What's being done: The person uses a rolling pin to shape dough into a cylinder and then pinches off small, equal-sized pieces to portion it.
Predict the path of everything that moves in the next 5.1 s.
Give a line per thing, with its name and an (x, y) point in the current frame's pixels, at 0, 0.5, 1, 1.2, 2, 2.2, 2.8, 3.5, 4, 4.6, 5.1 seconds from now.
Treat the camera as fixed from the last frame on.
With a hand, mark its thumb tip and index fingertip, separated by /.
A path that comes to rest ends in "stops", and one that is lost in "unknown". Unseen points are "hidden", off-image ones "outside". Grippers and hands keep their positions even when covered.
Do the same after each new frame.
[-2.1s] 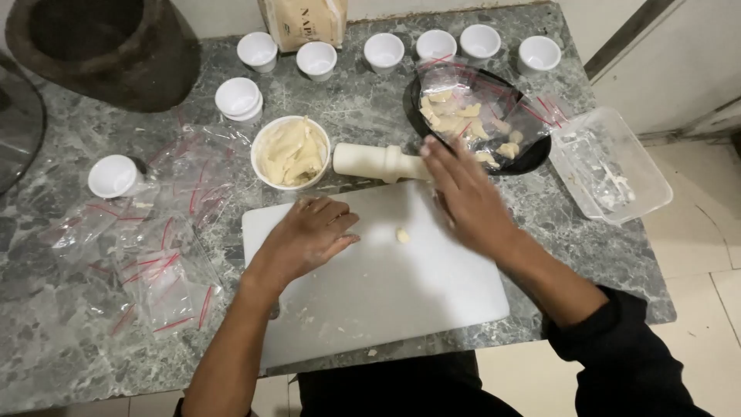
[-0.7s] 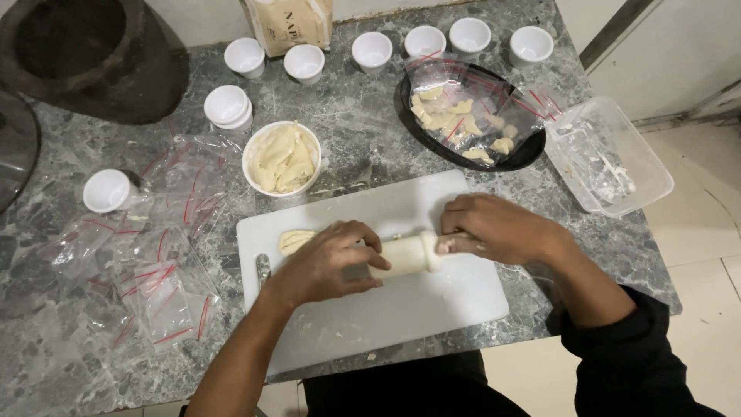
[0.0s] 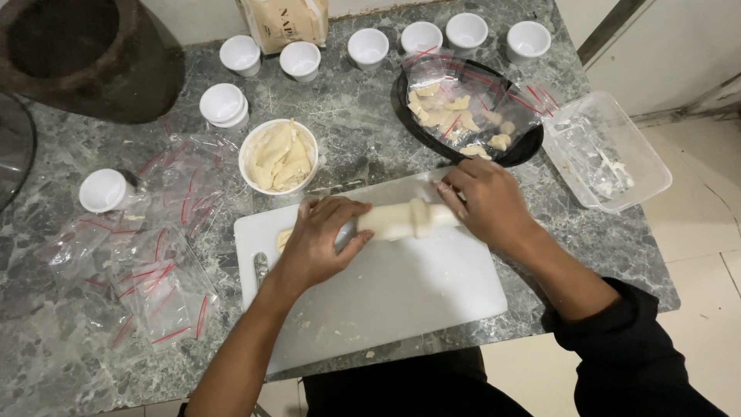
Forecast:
white pestle-shaped rolling pin: (411, 219) (421, 224) (421, 216) (423, 228) (426, 274) (428, 283) (412, 235) (408, 204) (416, 263) (411, 273) (406, 268)
left hand: (368, 233)/(370, 210) (379, 220)/(381, 198) (437, 202)/(441, 157) (446, 237)/(450, 179) (437, 328)/(392, 243) (440, 327)/(390, 258) (400, 222)/(371, 171) (370, 159)/(346, 122) (389, 262)/(379, 216) (408, 294)/(370, 244) (386, 269)/(378, 228)
right hand: (436, 186)/(447, 187) (413, 216)/(406, 192) (376, 227)/(375, 196) (372, 261)/(377, 226) (408, 322)/(438, 241) (409, 331)/(438, 257) (391, 282)/(406, 182) (381, 192)/(400, 135) (389, 343)/(412, 242) (407, 287)/(423, 228) (395, 286)/(412, 225)

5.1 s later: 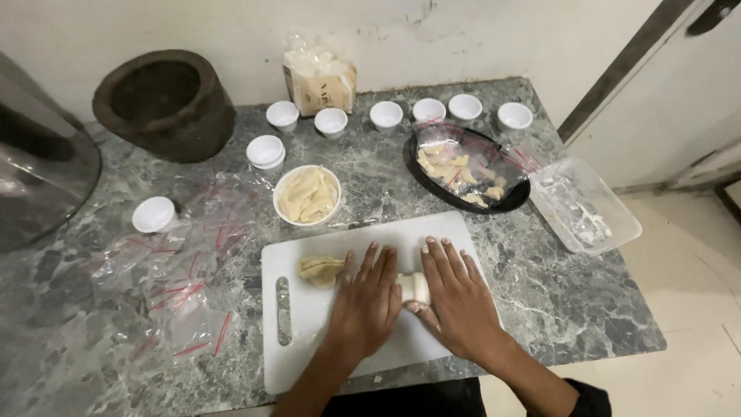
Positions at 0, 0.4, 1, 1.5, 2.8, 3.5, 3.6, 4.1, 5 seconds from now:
white pestle-shaped rolling pin: (417, 288) (413, 265) (414, 267) (416, 309) (404, 252) (412, 284) (413, 276) (407, 250) (413, 256)
left hand: (400, 287)/(394, 252) (398, 251)/(386, 218) (398, 243)/(386, 216) (393, 311)/(376, 275) (385, 233)/(378, 201) (411, 300)/(398, 249) (405, 280)/(395, 233) (395, 235)/(386, 202) (411, 250)/(399, 204)
right hand: (406, 304)/(423, 251) (409, 273)/(417, 221) (396, 295)/(413, 227) (386, 373)/(414, 282) (382, 248)/(392, 198) (398, 341)/(404, 250) (400, 327)/(404, 241) (390, 271)/(399, 207) (390, 284)/(400, 219)

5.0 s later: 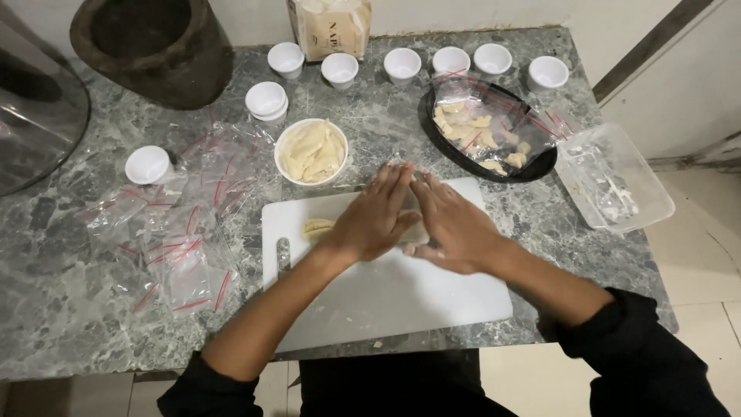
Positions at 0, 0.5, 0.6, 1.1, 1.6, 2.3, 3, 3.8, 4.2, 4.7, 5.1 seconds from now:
white pestle-shaped rolling pin: (423, 226) (428, 248) (428, 260) (421, 233) (411, 205) (413, 189) (419, 227) (419, 272) (417, 286) (414, 251) (412, 216)
small dough piece: hidden hidden hidden hidden (397, 221) (393, 201) hidden (400, 264) (397, 252) (393, 238) (390, 227)
left hand: (421, 220)/(410, 169) (417, 254)/(415, 201) (418, 277)/(417, 223) (421, 244)/(410, 180) (397, 175)/(388, 136) (390, 150)/(374, 114) (404, 216)/(399, 172) (402, 295)/(393, 248) (393, 290)/(397, 257) (379, 227)/(381, 189) (363, 170)/(368, 138)
right hand: (397, 255)/(410, 185) (402, 310)/(407, 222) (408, 333)/(410, 246) (391, 283)/(402, 204) (392, 190)/(406, 151) (399, 144)/(398, 139) (388, 246)/(398, 191) (427, 298)/(426, 252) (433, 290)/(424, 265) (427, 237)/(423, 223) (417, 178)/(416, 167)

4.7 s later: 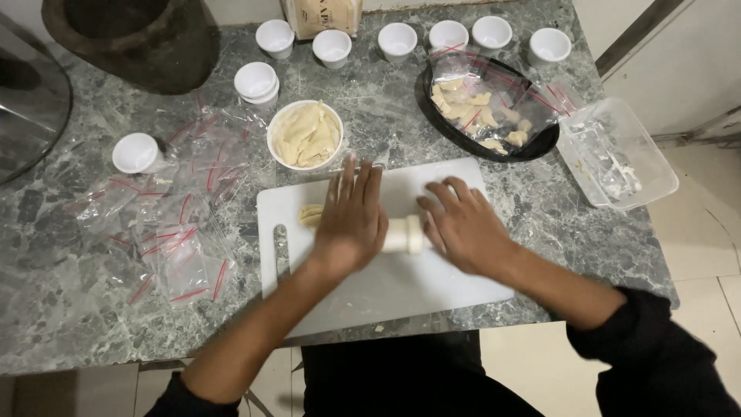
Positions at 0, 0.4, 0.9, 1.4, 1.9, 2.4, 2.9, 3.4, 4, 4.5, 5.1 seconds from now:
white pestle-shaped rolling pin: (413, 234) (411, 198) (414, 232) (420, 277) (417, 239) (413, 197) (419, 210) (429, 256) (424, 252) (414, 208) (411, 200)
small dough piece: (392, 221) (389, 210) (395, 236) (403, 265) (396, 235) (390, 208) hidden hidden hidden hidden hidden
left hand: (377, 210)/(378, 171) (359, 151)/(363, 117) (395, 219)/(395, 177) (424, 316)/(399, 253) (417, 267)/(393, 181) (406, 153)/(383, 106) (413, 198)/(398, 132) (430, 298)/(425, 220) (428, 293)/(414, 210) (409, 186)/(376, 130) (397, 159)/(376, 116)
right hand: (426, 219)/(423, 205) (415, 158)/(414, 147) (424, 217)/(426, 183) (407, 312)/(435, 246) (397, 271)/(418, 189) (397, 169)/(411, 125) (397, 204)/(409, 153) (393, 304)/(415, 223) (400, 306)/(413, 226) (393, 211)/(396, 170) (387, 188)/(394, 158)

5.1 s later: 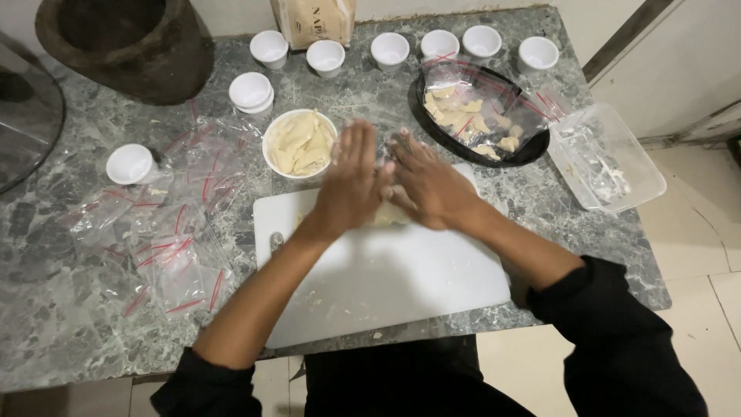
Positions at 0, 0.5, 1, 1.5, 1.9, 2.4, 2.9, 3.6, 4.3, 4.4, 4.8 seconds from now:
white pestle-shaped rolling pin: (406, 206) (419, 257) (418, 255) (405, 197) (405, 198) (417, 256) (413, 248) (414, 210) (412, 218) (411, 218) (410, 208)
left hand: (393, 166)/(371, 124) (407, 267)/(389, 203) (406, 268)/(382, 205) (399, 152)/(371, 112) (405, 156)/(386, 111) (425, 281)/(406, 212) (394, 267)/(388, 210) (387, 218)/(391, 196) (373, 208)/(373, 204) (376, 212)/(369, 208) (376, 211)/(377, 206)
right hand: (383, 195)/(389, 165) (399, 338)/(404, 239) (400, 328)/(404, 233) (393, 196)/(389, 156) (388, 206)/(389, 160) (407, 330)/(397, 243) (419, 267)/(409, 227) (433, 209)/(426, 192) (429, 231)/(432, 217) (428, 230)/(430, 215) (431, 210)/(432, 200)

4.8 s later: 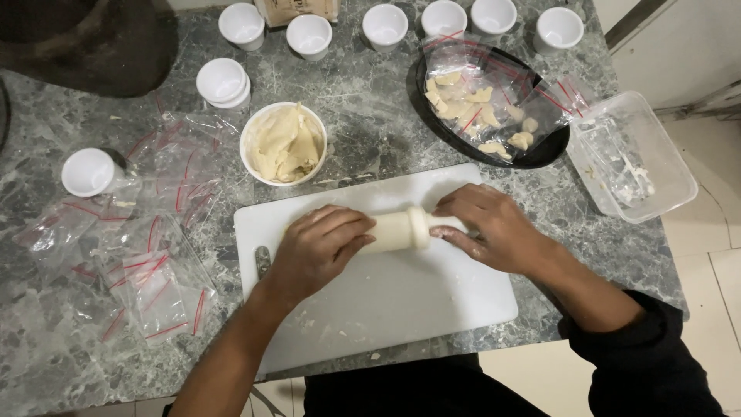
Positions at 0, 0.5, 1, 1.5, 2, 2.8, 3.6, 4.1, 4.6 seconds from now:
white pestle-shaped rolling pin: (410, 229) (413, 236) (411, 225) (419, 264) (428, 286) (417, 231) (446, 301) (448, 324) (429, 234)
left hand: (371, 236)/(372, 229) (374, 247)/(374, 233) (375, 237)/(367, 225) (380, 284)/(373, 270) (385, 305)/(399, 283) (370, 166)/(379, 159) (426, 304)/(439, 272) (418, 331)/(438, 302) (398, 184)/(404, 152)
right hand: (434, 231)/(434, 217) (439, 243)/(437, 242) (435, 219)/(436, 218) (446, 287)/(445, 285) (458, 308)/(444, 276) (426, 186)/(421, 182) (448, 313)/(438, 293) (455, 345)/(446, 327) (439, 214)/(430, 202)

